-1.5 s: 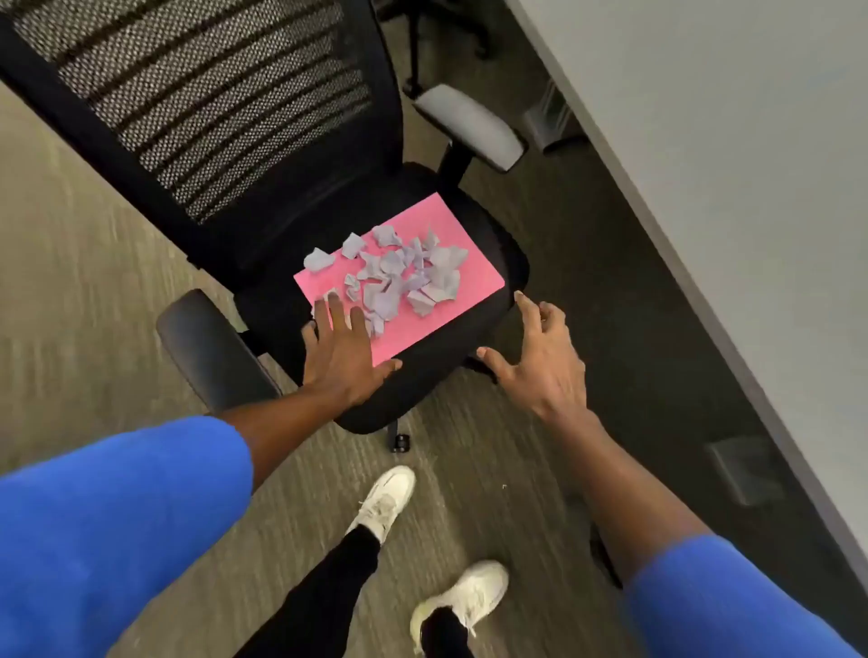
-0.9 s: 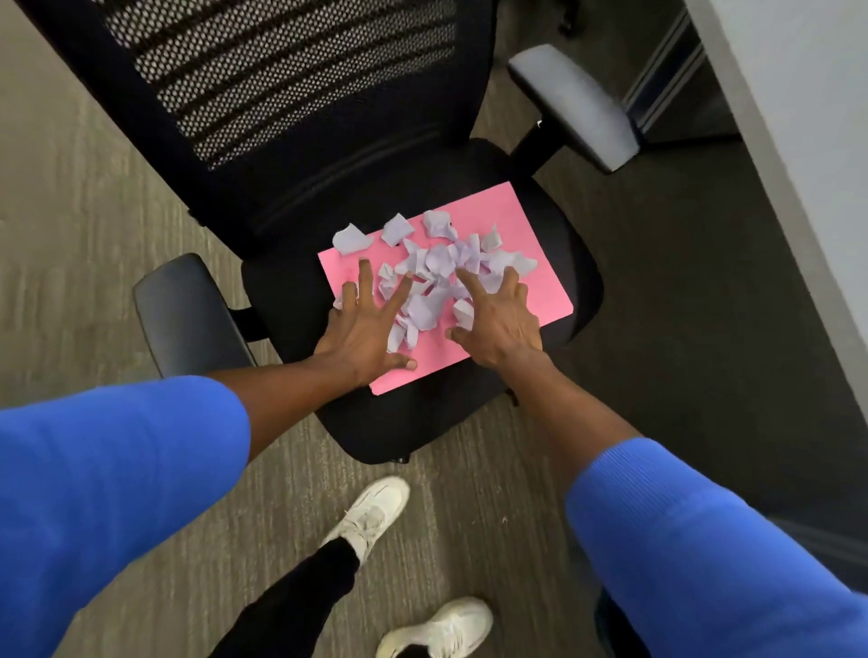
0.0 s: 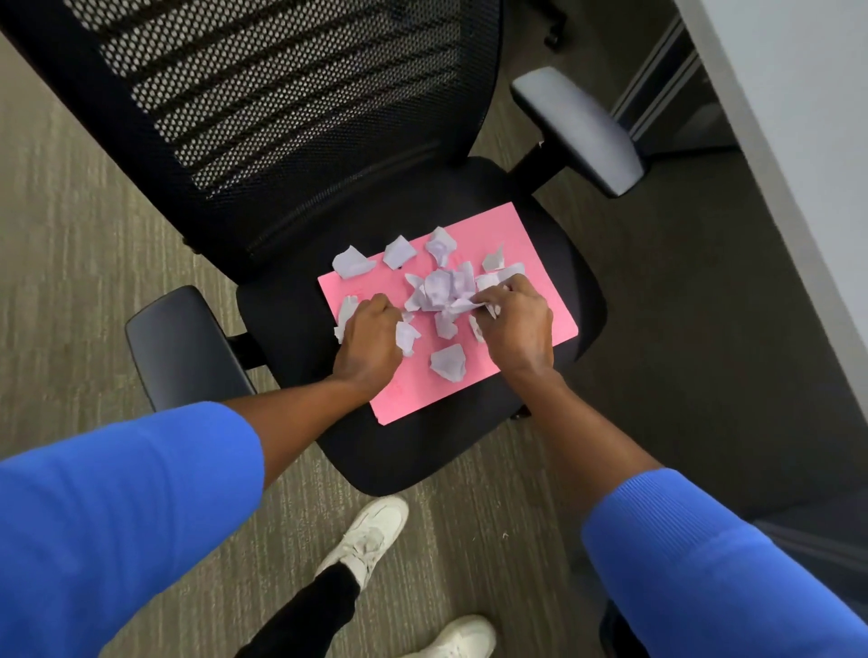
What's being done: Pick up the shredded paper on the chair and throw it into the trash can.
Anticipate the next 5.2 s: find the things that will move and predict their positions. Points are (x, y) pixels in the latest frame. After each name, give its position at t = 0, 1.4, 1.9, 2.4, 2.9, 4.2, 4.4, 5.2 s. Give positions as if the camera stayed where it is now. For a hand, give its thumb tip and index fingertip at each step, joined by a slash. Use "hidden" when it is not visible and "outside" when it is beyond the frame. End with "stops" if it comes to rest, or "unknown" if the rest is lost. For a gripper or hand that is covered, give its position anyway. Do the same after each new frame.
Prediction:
handful of white paper scraps: (403, 335) (668, 650) (679, 646) (667, 636) hidden hidden hidden hidden
handful of white paper scraps: (488, 292) outside outside (670, 655) hidden hidden hidden hidden
handful of white paper scraps: (399, 252) (399, 252) (399, 252) (399, 252) (399, 252) (401, 263) (407, 282) (394, 319)
handful of white paper scraps: (449, 361) (449, 361) (449, 361) (449, 361) (449, 361) (460, 334) (462, 332) (504, 389)
left hand: (385, 340)/(393, 327) (647, 645)/(640, 631) (672, 649)/(663, 634) outside (581, 583)/(572, 579) (430, 307)/(404, 263) (401, 307)/(410, 286) (402, 327)/(398, 323)
right hand: (477, 313)/(478, 299) outside outside outside (631, 558)/(649, 528) (445, 352)/(465, 291) (456, 345)/(463, 314) (494, 396)/(509, 374)

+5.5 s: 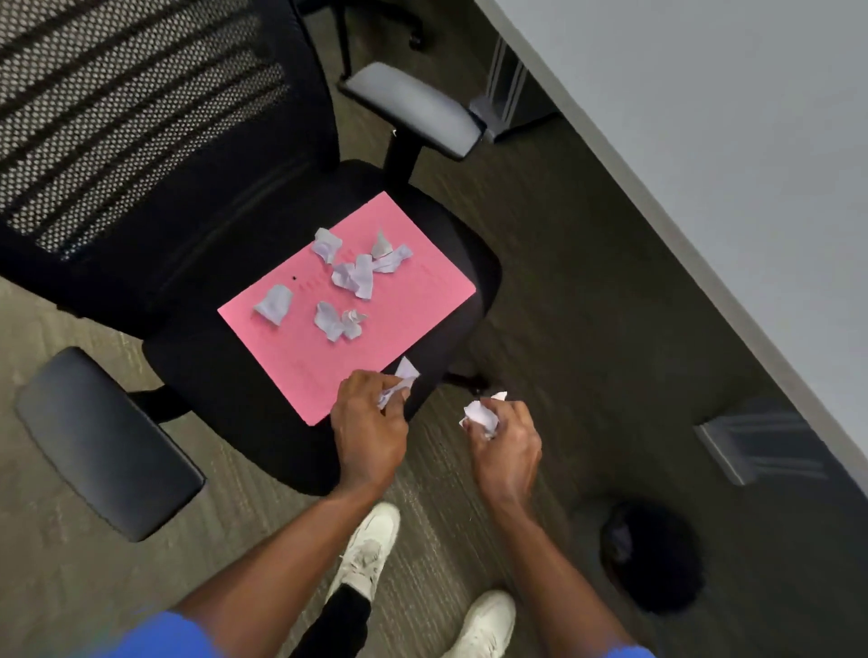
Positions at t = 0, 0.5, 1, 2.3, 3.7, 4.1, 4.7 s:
handful of white paper scraps: (399, 381) (607, 511) (676, 570) hidden hidden hidden hidden
handful of white paper scraps: (481, 414) (629, 559) (692, 597) hidden hidden hidden hidden
handful of white paper scraps: (330, 320) (330, 320) (330, 320) (330, 320) (303, 321) (319, 327) (412, 384)
handful of white paper scraps: (358, 265) (358, 265) (358, 265) (358, 265) (332, 263) (351, 297) (472, 381)
left hand: (402, 390)/(399, 390) (594, 515)/(590, 509) (666, 571)/(657, 568) (557, 489)/(557, 496) (301, 328)/(309, 305) (310, 338)/(320, 324) (410, 388)/(420, 376)
right hand: (471, 426)/(481, 405) (617, 560)/(635, 555) (687, 594)/(694, 593) (615, 505)/(621, 479) (330, 287)/(312, 236) (345, 294)/(340, 286) (464, 380)/(461, 366)

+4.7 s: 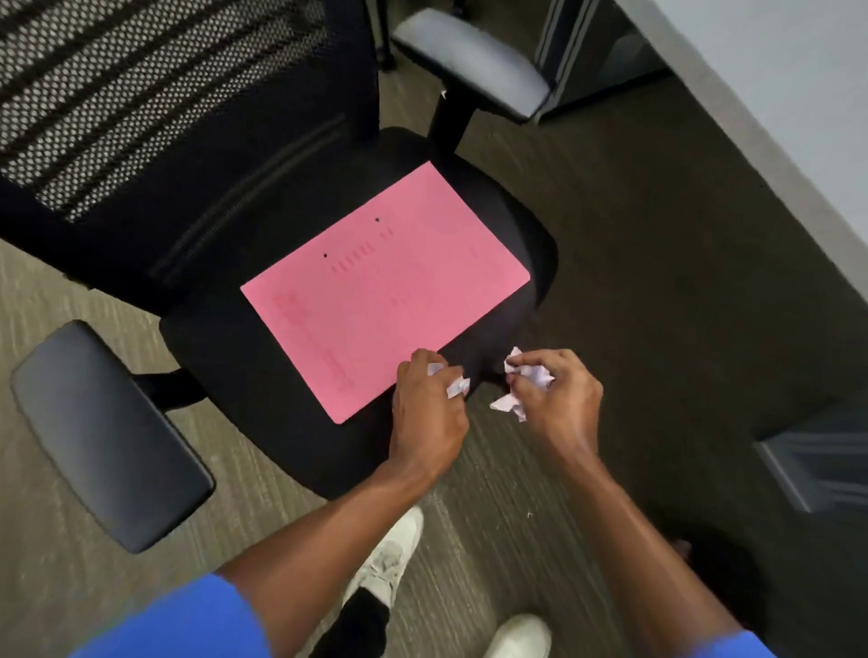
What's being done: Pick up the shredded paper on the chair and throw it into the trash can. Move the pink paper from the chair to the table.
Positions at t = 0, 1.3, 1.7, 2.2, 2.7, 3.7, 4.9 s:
pink paper folder: (385, 289) (385, 289) (385, 289) (385, 289) (385, 289) (385, 289) (513, 378)
handful of white paper scraps: (452, 381) (734, 597) (739, 598) hidden hidden hidden hidden
handful of white paper scraps: (523, 381) (773, 632) (745, 611) hidden hidden hidden hidden
left hand: (450, 386)/(461, 372) (750, 613)/(724, 584) (741, 621)/(742, 585) (718, 603)/(710, 608) (604, 510)/(603, 518) (345, 279)/(331, 267) (400, 373)/(369, 341)
right hand: (513, 379)/(510, 363) (760, 615)/(760, 608) (763, 616)/(753, 598) (740, 613)/(744, 594) (652, 541)/(655, 517) (413, 366)/(442, 357) (578, 519)/(601, 479)

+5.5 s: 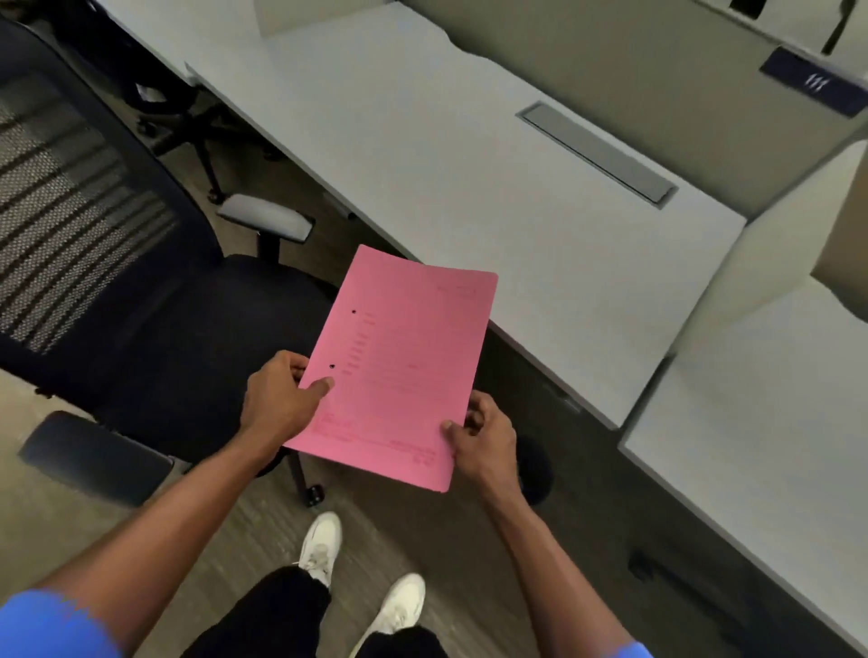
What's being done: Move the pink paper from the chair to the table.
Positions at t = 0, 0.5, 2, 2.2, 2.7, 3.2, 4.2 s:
pink paper folder: (400, 366) (465, 348) (454, 175) (458, 163) (473, 138) (479, 119) (485, 110)
left hand: (331, 379)/(308, 367) (401, 357)/(383, 340) (408, 153)/(397, 149) (420, 141)/(410, 139) (447, 125)/(428, 110) (461, 110)/(444, 91) (465, 98)/(451, 82)
right hand: (446, 422)/(460, 394) (519, 405)/(533, 375) (492, 196)/(493, 174) (495, 181)/(497, 158) (496, 152)/(506, 138) (497, 131)/(505, 125) (498, 119)/(510, 116)

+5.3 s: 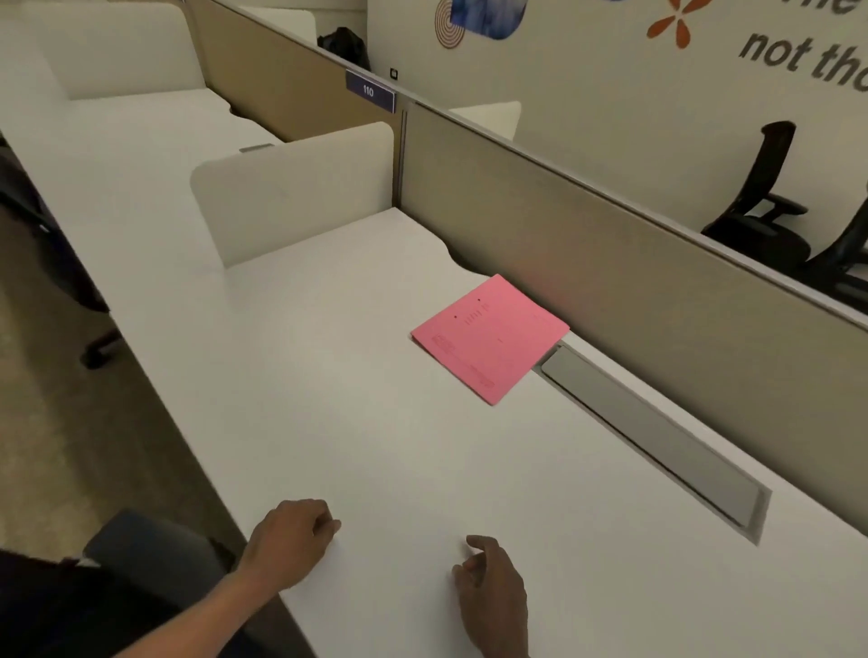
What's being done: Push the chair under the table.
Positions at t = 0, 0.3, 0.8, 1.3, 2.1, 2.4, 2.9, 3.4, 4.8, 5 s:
black mesh office chair: (102, 604) (102, 604) (102, 604) (102, 604) (102, 604) (102, 604) outside outside outside outside
left hand: (336, 518)/(318, 538) (276, 629)/(253, 651) outside outside outside outside outside outside unknown
right hand: (457, 571)/(463, 542) outside outside outside outside outside outside outside unknown

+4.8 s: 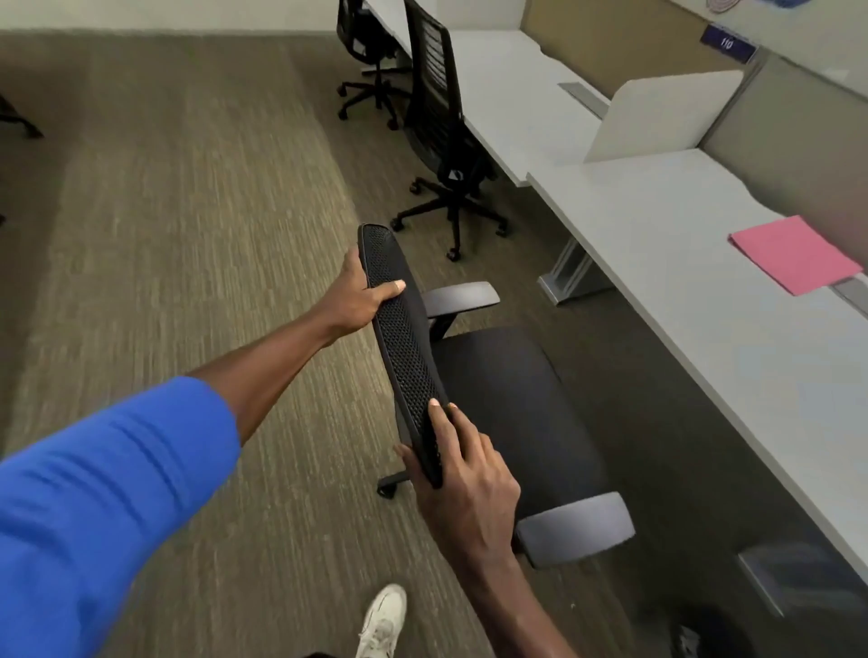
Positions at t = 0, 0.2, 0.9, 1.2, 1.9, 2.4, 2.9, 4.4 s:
black mesh office chair: (454, 387) (462, 388) (526, 399) (566, 404) (631, 413) (651, 421) (659, 415) (672, 415)
left hand: (401, 287)/(377, 250) (421, 281)/(385, 240) (515, 301)/(471, 242) (567, 304)/(537, 253) (681, 315)/(662, 313) (704, 308)/(687, 309) (727, 301)/(695, 300) (740, 296)/(702, 297)
right hand: (405, 444)/(438, 405) (436, 440)/(454, 406) (561, 453)/(578, 420) (626, 456)/(641, 424) (775, 463)/(799, 427) (854, 439)/(836, 444) outside/(846, 439) outside/(854, 432)

